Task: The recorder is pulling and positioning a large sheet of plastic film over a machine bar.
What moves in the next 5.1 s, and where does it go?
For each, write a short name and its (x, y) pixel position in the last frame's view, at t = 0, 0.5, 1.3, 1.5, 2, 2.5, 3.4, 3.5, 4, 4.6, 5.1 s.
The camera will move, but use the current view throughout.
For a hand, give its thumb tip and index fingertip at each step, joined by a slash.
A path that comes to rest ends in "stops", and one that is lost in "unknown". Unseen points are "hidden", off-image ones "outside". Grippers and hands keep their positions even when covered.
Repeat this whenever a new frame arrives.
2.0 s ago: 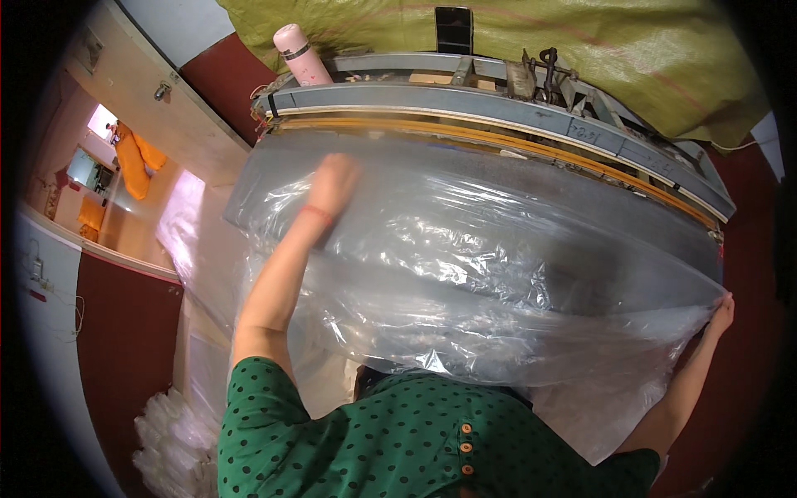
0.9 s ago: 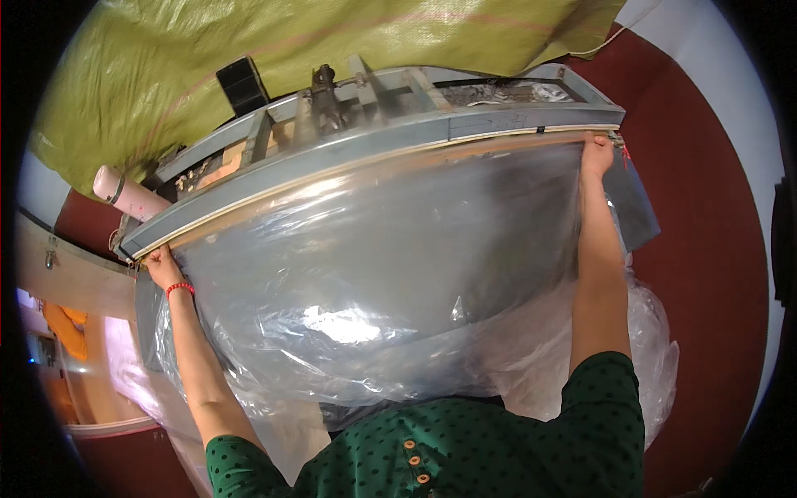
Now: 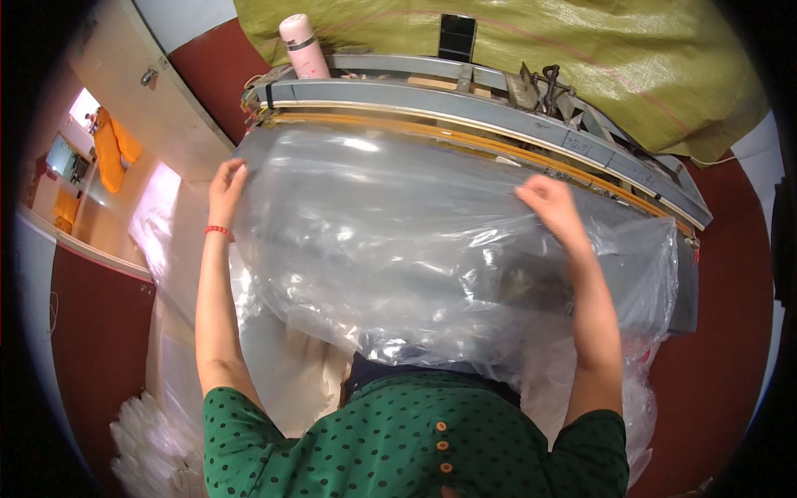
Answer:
clear plastic film sheet: (430, 249) (492, 277) (500, 270) (499, 266) (499, 299) (499, 299) (502, 255) (502, 252) (501, 254) (494, 275) (500, 292)
left hand: (244, 170)/(244, 164) (297, 262)/(294, 241) (357, 166)/(357, 167) (379, 142)/(383, 134) (424, 180)/(420, 177) (441, 167)/(434, 159) (341, 115)/(338, 124) (348, 115)/(344, 124) (322, 123)/(323, 127) (427, 193)/(418, 189) (352, 313)/(353, 313)
right hand: (520, 195)/(526, 198) (674, 280)/(675, 286) (672, 280)/(672, 285) (672, 286)/(671, 291) (658, 374)/(656, 377) (658, 374)/(656, 376) (661, 211)/(661, 217) (661, 212)/(662, 220) (662, 219)/(663, 222) (602, 199)/(619, 170) (605, 172)/(600, 173)

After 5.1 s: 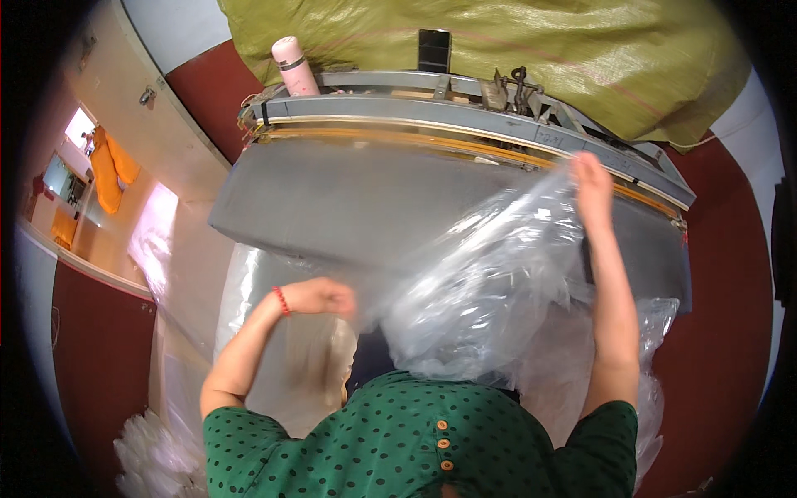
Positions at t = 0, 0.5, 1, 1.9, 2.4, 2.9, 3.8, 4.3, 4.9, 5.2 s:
clear plastic film sheet: (486, 280) (514, 280) (446, 239) (517, 298) (529, 302) (517, 292) (462, 260) (470, 276) (499, 250) (488, 247)
left hand: (348, 311)/(349, 312) (301, 297)/(305, 288) (259, 176)/(245, 155) (560, 344)/(577, 309) (527, 379)/(527, 373) (387, 287)/(378, 202) (314, 196)/(311, 179) (373, 170)/(371, 159) (311, 136)/(314, 145) (311, 129)/(310, 138)
right hand: (578, 160)/(573, 162) (665, 210)/(660, 207) (682, 263)/(681, 265) (680, 269)/(680, 276) (680, 267)/(679, 273) (680, 267)/(680, 272) (683, 272)/(683, 278) (710, 293)/(707, 288) (671, 221)/(669, 224) (663, 208)/(662, 213)

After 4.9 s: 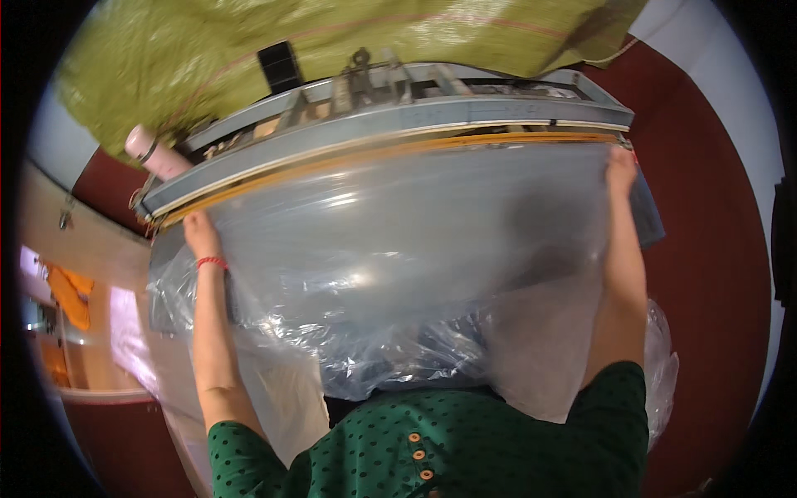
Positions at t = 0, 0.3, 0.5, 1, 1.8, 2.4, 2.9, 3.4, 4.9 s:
clear plastic film sheet: (411, 261) (400, 261) (401, 262) (358, 275) (424, 280) (434, 278) (405, 298) (396, 280) (390, 264)
left hand: (193, 216)/(200, 223) (194, 206)/(196, 215) (185, 209)/(190, 214) (168, 250)/(163, 250) (231, 292)/(218, 273) (283, 337)/(268, 315) (229, 312)/(230, 307) (231, 238)/(226, 239) (190, 213)/(194, 218)
right hand: (608, 146)/(606, 149) (594, 135)/(594, 140) (597, 137)/(599, 141) (416, 131)/(419, 114) (600, 189)/(605, 192) (608, 190)/(613, 194) (608, 191)/(613, 195) (607, 192)/(612, 196) (578, 143)/(578, 146)

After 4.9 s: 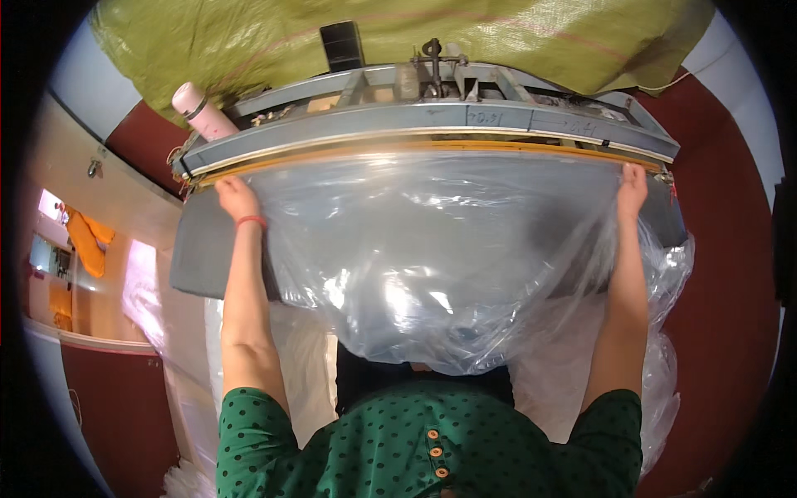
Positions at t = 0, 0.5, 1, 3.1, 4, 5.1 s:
clear plastic film sheet: (436, 255) (441, 248) (443, 254) (489, 309) (642, 449) hidden
left hand: (238, 172)/(240, 177) (232, 171)/(232, 174) (232, 172)/(226, 168) (405, 348)/(420, 329) (349, 317)/(354, 307) (290, 374)/(290, 373)
right hand: (631, 170)/(631, 173) (635, 163)/(634, 166) (650, 184)/(655, 179) (666, 354)/(675, 351) unknown

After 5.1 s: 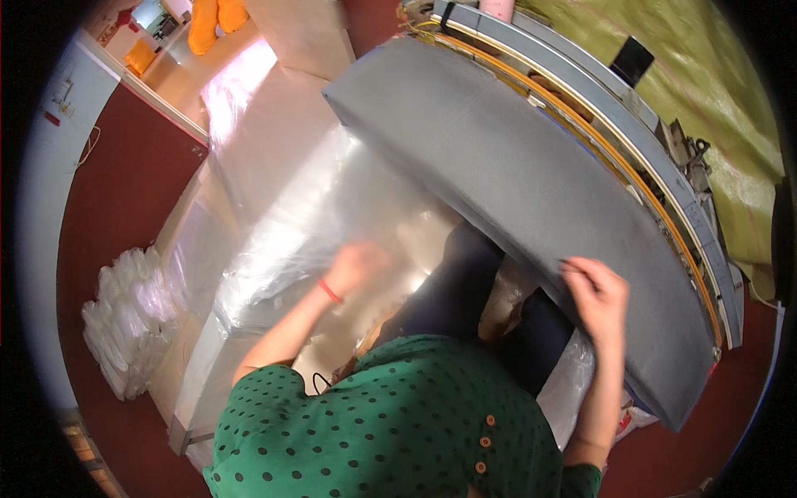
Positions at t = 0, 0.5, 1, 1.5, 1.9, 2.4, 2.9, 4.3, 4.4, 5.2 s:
clear plastic film sheet: (336, 224) (415, 257) (476, 303) (555, 338) (549, 342) (554, 226) (547, 246) (567, 264) (548, 238) (396, 204)
left hand: (379, 260)/(380, 260) (501, 308)/(509, 276) (510, 204)/(511, 193) (572, 345)/(585, 332) (413, 280)/(428, 278) (372, 35)/(366, 12) (456, 96)/(456, 79) (319, 62)/(316, 56) (295, 83)/(294, 76) (199, 340)/(203, 338)
right hand: (579, 277)/(578, 262) (511, 287)/(512, 286) (621, 395)/(622, 394) (698, 409)/(692, 413) (700, 464)/(704, 462) (687, 369)/(686, 372) (664, 367)/(669, 367) (686, 337)/(705, 338) (700, 324)/(719, 324) (694, 256)/(706, 246)

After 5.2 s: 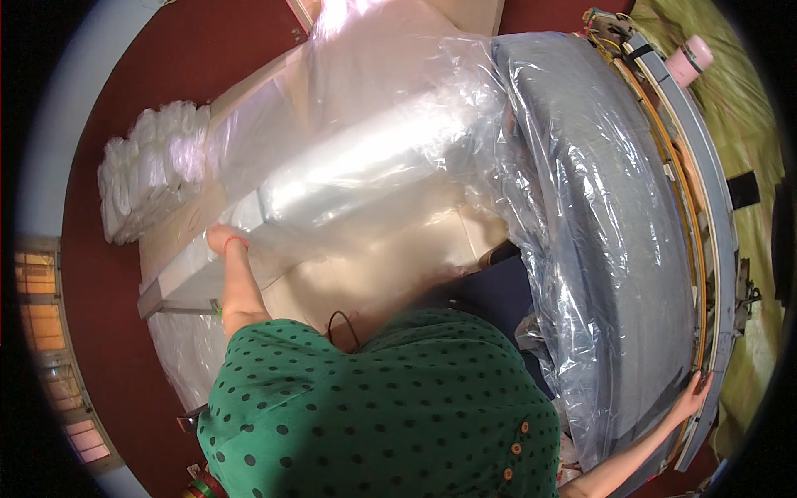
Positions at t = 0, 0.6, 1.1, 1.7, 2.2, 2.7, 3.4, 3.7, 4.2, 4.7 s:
clear plastic film sheet: (523, 187) (622, 278) (665, 401) (621, 399) (626, 398) (630, 377) (633, 272) (594, 268) (591, 288) (610, 319)
left hand: (223, 220)/(227, 219) (692, 197)/(690, 196) (729, 193)/(727, 191) (670, 264)/(673, 262) (668, 269)/(670, 267) (667, 279)/(676, 273) outside (575, 130)/(594, 111) (612, 120)/(617, 107) (632, 134)/(629, 129)
right hand: (701, 373)/(712, 371) (589, 296)/(612, 246) outside (583, 495)/(576, 494) (609, 486)/(604, 489) (657, 445)/(654, 448) (653, 458)/(650, 461) (643, 469)/(640, 472) (625, 497)/(623, 495) outside

